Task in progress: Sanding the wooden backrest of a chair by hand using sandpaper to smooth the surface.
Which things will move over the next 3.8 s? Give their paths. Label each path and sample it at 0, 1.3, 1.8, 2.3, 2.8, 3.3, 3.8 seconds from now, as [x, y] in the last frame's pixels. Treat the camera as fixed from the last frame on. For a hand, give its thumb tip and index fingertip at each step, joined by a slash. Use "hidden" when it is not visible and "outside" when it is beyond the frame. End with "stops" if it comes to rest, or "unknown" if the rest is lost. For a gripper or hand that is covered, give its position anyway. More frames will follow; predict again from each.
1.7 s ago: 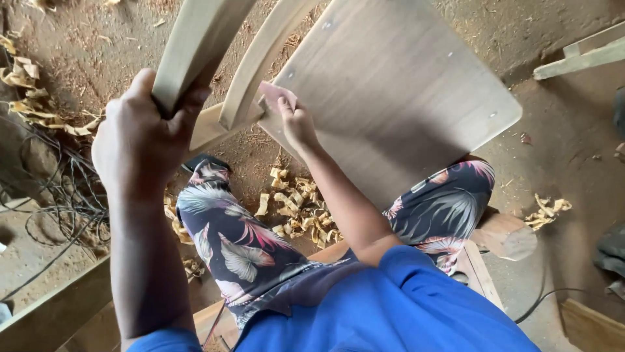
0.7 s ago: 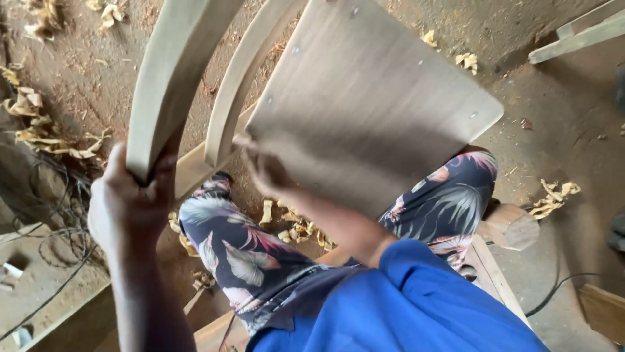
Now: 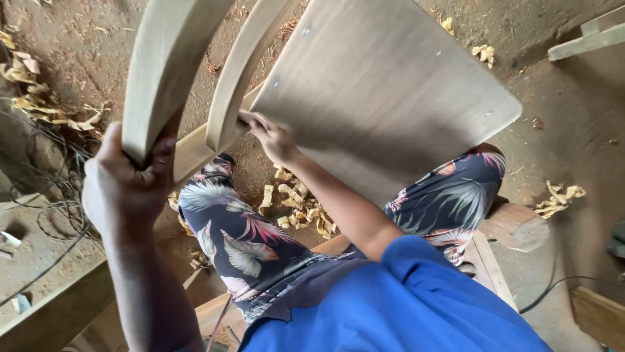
wooden chair: [356, 83] [330, 92] [313, 104] [277, 114] [295, 109] [324, 84] [339, 95]
reddish sandpaper piece: [245, 119] [242, 130] [240, 138] [238, 146] [238, 144] [239, 141] [239, 139]
left hand: [169, 136]/[139, 140] [179, 126]/[143, 140] [187, 130]/[151, 144] [189, 131]/[146, 148] [192, 130]/[158, 145] [187, 129]/[152, 136] [185, 125]/[152, 126]
right hand: [253, 123]/[240, 110] [246, 154]/[230, 116] [237, 147]/[230, 124] [237, 153]/[221, 138] [251, 157]/[225, 118] [262, 149]/[237, 122] [252, 170]/[230, 129]

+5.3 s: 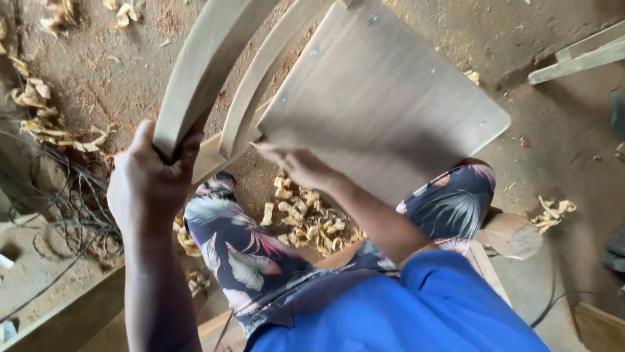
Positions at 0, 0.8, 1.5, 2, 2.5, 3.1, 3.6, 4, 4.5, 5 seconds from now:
wooden chair: [356, 98] [359, 92] [354, 99] [354, 101] [355, 99] [353, 97] [340, 99] [341, 97] [348, 94] [346, 91]
reddish sandpaper piece: [262, 147] [253, 137] [254, 131] [254, 134] [255, 141] [256, 121] [255, 134] [255, 129] [255, 123] [262, 121]
left hand: [197, 129]/[165, 135] [197, 118]/[165, 120] [212, 102]/[167, 112] [208, 108]/[164, 123] [206, 106]/[165, 119] [205, 102]/[166, 120] [208, 104]/[167, 124] [207, 107]/[169, 125] [203, 106]/[167, 124] [210, 98]/[173, 117]
right hand: [274, 152]/[255, 136] [265, 161]/[247, 122] [252, 139]/[253, 121] [251, 156]/[244, 122] [266, 159]/[245, 128] [245, 140]/[241, 120] [263, 153]/[252, 127] [253, 133]/[250, 122] [248, 128]/[246, 111] [295, 112]/[273, 92]

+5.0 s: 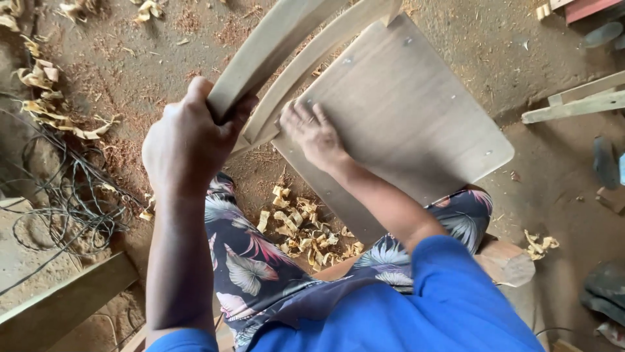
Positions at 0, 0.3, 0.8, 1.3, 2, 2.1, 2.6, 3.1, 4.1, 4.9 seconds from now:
wooden chair: [371, 108] [362, 114] [361, 120] [369, 119] [390, 115] [381, 115] [364, 140] [377, 147] [366, 143] [379, 134]
reddish sandpaper piece: [277, 128] [282, 128] [342, 69] [379, 96] [430, 132] [422, 124] [385, 140] [243, 165] [257, 162] [270, 135]
left hand: [246, 97]/[206, 111] [246, 96]/[208, 110] [259, 96]/[218, 105] [262, 73]/[218, 77] [273, 70]/[239, 75] [261, 87]/[227, 92] [257, 95]/[223, 97] [254, 95]/[221, 104] [256, 93]/[238, 105] [253, 102]/[231, 116]
right hand: [308, 122]/[290, 101] [301, 123]/[290, 113] [302, 100]/[303, 97] [309, 157]/[295, 136] [441, 140]/[447, 140] [431, 133]/[439, 133] [393, 148]/[397, 147] [251, 166]/[230, 146] [253, 171]/[243, 159] [275, 151]/[249, 143]

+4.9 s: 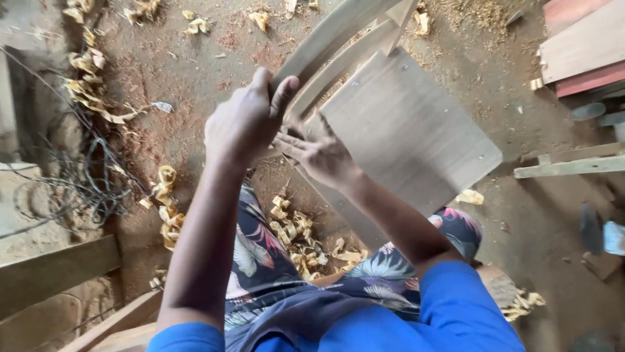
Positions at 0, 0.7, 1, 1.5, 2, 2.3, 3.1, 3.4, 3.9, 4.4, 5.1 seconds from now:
wooden chair: [381, 122] [380, 133] [370, 135] [380, 133] [373, 132] [375, 130] [370, 126] [368, 123] [368, 129] [366, 124] [363, 125]
reddish sandpaper piece: [291, 134] [293, 140] [294, 142] [295, 145] [322, 133] [290, 146] [288, 151] [287, 147] hidden hidden hidden
left hand: [294, 78]/[270, 98] [295, 70]/[268, 86] [294, 74]/[273, 92] [290, 76]/[269, 91] [292, 73]/[270, 88] [291, 75]/[267, 92] [286, 87]/[265, 95] [288, 89]/[267, 97] [284, 92]/[264, 104] stops
right hand: [292, 148]/[274, 137] [315, 103]/[313, 97] [330, 168]/[330, 149] [299, 141]/[287, 142] [344, 133]/[329, 122] [289, 145]/[286, 133] [284, 157]/[277, 142] [277, 160]/[277, 142] [281, 164]/[271, 144] [273, 158]/[269, 136] [280, 166]/[275, 136]

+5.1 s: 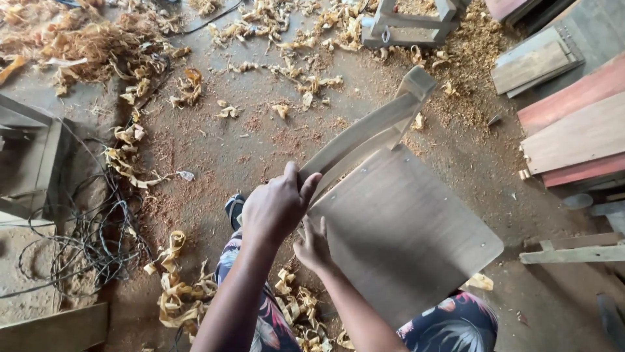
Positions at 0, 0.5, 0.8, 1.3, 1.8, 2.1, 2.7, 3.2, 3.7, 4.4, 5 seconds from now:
right hand: [299, 239]/[296, 211] [299, 235]/[294, 211] [299, 236]/[295, 212] [291, 227]/[289, 218] [291, 237]/[291, 209] [298, 251]/[296, 213] [293, 238]/[293, 213] [300, 248]/[303, 217] [299, 242]/[294, 215] [294, 245]/[296, 214] [298, 236]/[297, 209]

